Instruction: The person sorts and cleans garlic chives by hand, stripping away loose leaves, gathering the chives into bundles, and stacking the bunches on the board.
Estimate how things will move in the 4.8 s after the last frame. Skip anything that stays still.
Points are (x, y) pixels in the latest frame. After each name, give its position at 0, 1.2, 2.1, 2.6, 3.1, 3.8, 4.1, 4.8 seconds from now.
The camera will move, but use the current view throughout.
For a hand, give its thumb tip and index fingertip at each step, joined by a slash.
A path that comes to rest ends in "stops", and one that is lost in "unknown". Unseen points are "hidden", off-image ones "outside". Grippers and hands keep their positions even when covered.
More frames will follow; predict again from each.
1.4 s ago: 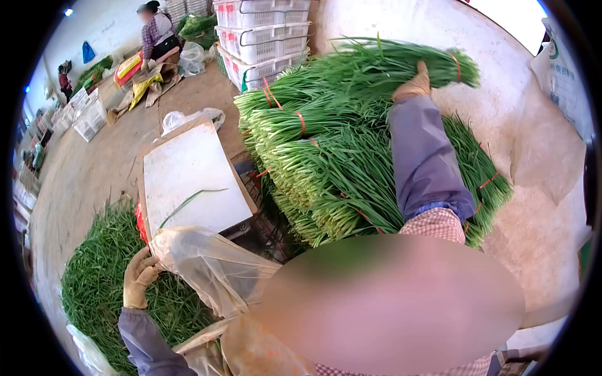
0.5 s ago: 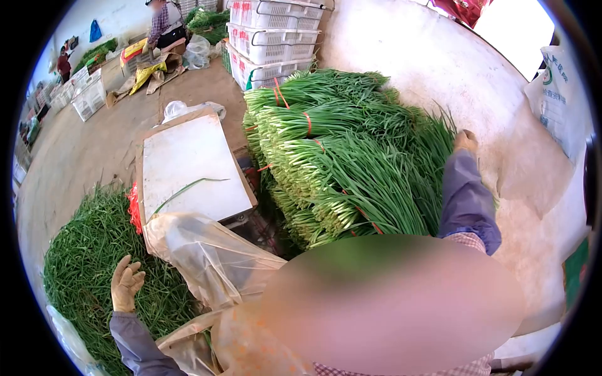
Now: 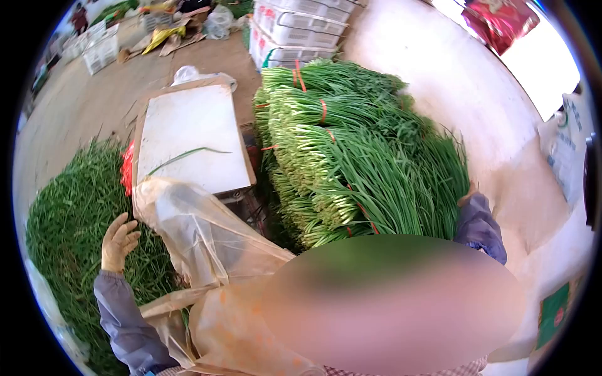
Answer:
left hand: (123, 224)/(125, 214) (117, 316)/(118, 313) (135, 326)/(126, 318) (133, 364)/(116, 354) outside outside outside outside
right hand: (459, 202)/(474, 183) (129, 163)/(130, 160) (121, 201)/(123, 205) (171, 142)/(177, 144) outside outside outside outside

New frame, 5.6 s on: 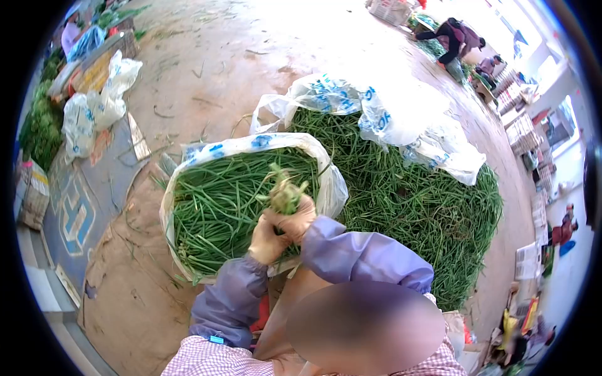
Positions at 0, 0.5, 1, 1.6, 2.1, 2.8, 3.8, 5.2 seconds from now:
bunch of loose garlic chives: (285, 199) (392, 280) (402, 341) (403, 342) (412, 334) (319, 300) (390, 314) (364, 338)
left hand: (298, 230)/(285, 205) (269, 292)/(281, 259) (456, 315)/(463, 284) (394, 348)/(402, 311) (429, 351)/(415, 326) (351, 291)/(340, 298) (351, 361)/(353, 333) outside/(345, 346)
right hand: (263, 211)/(271, 188) (478, 261)/(474, 245) (480, 314)/(483, 295) (477, 320)/(481, 301) (453, 299)/(437, 283) (348, 275)/(336, 276) (440, 278)/(432, 275) (383, 337)/(391, 326)

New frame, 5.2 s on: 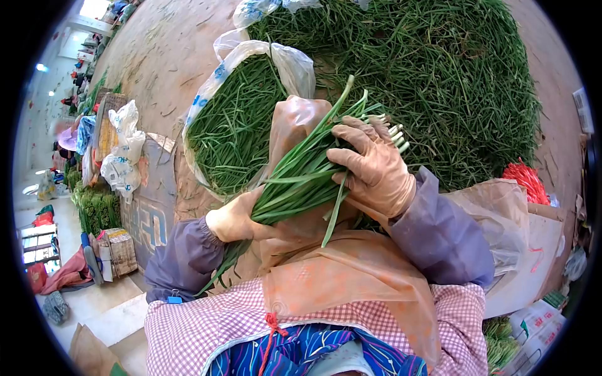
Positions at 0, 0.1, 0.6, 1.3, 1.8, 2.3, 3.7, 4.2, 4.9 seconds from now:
bunch of loose garlic chives: (301, 179) (296, 181) (318, 179) (331, 179) (340, 184) (342, 179) (330, 170) (335, 178) (334, 180)
right hand: (341, 177)/(333, 155) (337, 171)/(332, 154) (436, 120)/(449, 94) (398, 141)/(387, 121) (391, 147)/(378, 145) (422, 127)/(417, 126) (376, 158)/(383, 134) (454, 134)/(454, 126) (503, 133)/(494, 125)

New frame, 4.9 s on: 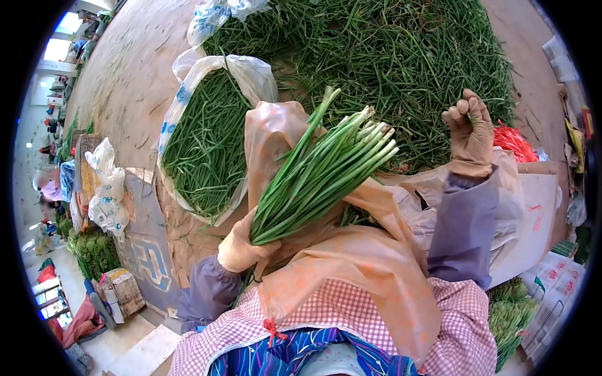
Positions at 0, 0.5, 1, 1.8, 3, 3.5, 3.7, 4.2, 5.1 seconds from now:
bunch of loose garlic chives: (309, 183) (340, 191) (351, 208) (345, 208) (360, 196) (344, 194) (352, 190) (359, 189) (353, 183)
left hand: (278, 244)/(275, 204) (290, 256)/(296, 213) (357, 213)/(365, 140) (356, 183)/(368, 174) (372, 215)/(367, 168) (366, 214)/(360, 163) (361, 213)/(362, 161) (366, 212)/(359, 159) (361, 203)/(362, 156)
right hand: (476, 100)/(466, 94) (392, 116)/(346, 106) (393, 120)/(362, 124) (385, 210)/(380, 201) (404, 136)/(401, 109) (351, 178)/(355, 173) (462, 117)/(452, 114) (384, 138)/(389, 134) (490, 137)/(478, 140)

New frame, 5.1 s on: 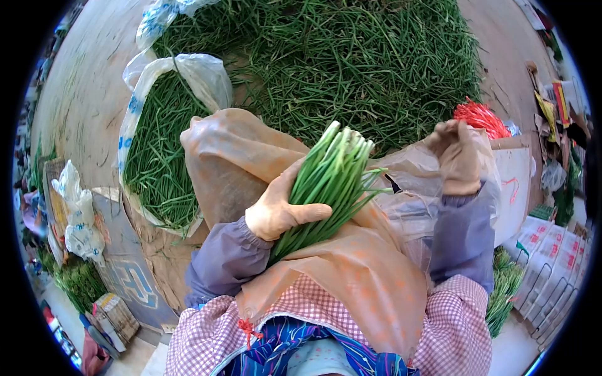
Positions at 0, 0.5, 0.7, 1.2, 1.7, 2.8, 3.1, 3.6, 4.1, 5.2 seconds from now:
bunch of loose garlic chives: (323, 188) (327, 198) (332, 199) (339, 193) (336, 205) (312, 218) (320, 211) (324, 202) (318, 175) (504, 172)
left hand: (334, 212)/(329, 156) (344, 220)/(339, 172) (354, 221)/(351, 166) (358, 214)/(359, 173) (354, 185)/(334, 148) (350, 145)/(346, 144) (345, 156)/(338, 159) (377, 127)/(353, 71) (388, 112)/(384, 103) (417, 109)/(406, 80)
right hand: (464, 122)/(452, 126) (390, 150)/(377, 155) (390, 130)/(358, 130) (433, 141)/(385, 116) (360, 135)/(358, 123) (355, 130)/(353, 129) (376, 121)/(370, 123) (396, 99)/(389, 97) (376, 38)/(373, 43) (499, 173)/(489, 154)

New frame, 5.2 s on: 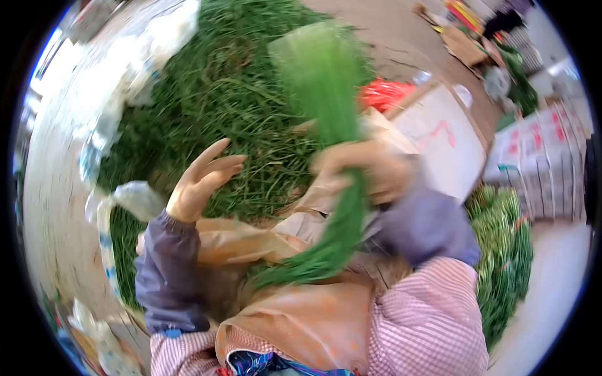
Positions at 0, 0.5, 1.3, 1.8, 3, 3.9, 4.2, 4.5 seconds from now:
bunch of loose garlic chives: (343, 155) (423, 123) hidden hidden hidden hidden hidden hidden
white plastic bag of chives: (127, 249) (127, 249) (151, 261) (152, 260) (152, 260) (157, 262) (162, 262) (168, 259)
handful of loose garlic chives: hidden hidden (171, 295) (175, 301) (149, 291) hidden hidden hidden
left hand: (220, 174)/(230, 144) (135, 245)/(127, 228) (193, 324)/(193, 318) (187, 327)/(187, 319) (145, 320)/(139, 319) (140, 301)/(142, 303) stops
right hand: (329, 164)/(318, 151) (377, 159)/(379, 147) (169, 297)/(158, 301) (164, 288)/(155, 299) (147, 275)/(141, 277) (111, 220)/(109, 215) (115, 207)/(119, 201) (129, 191)/(136, 187)

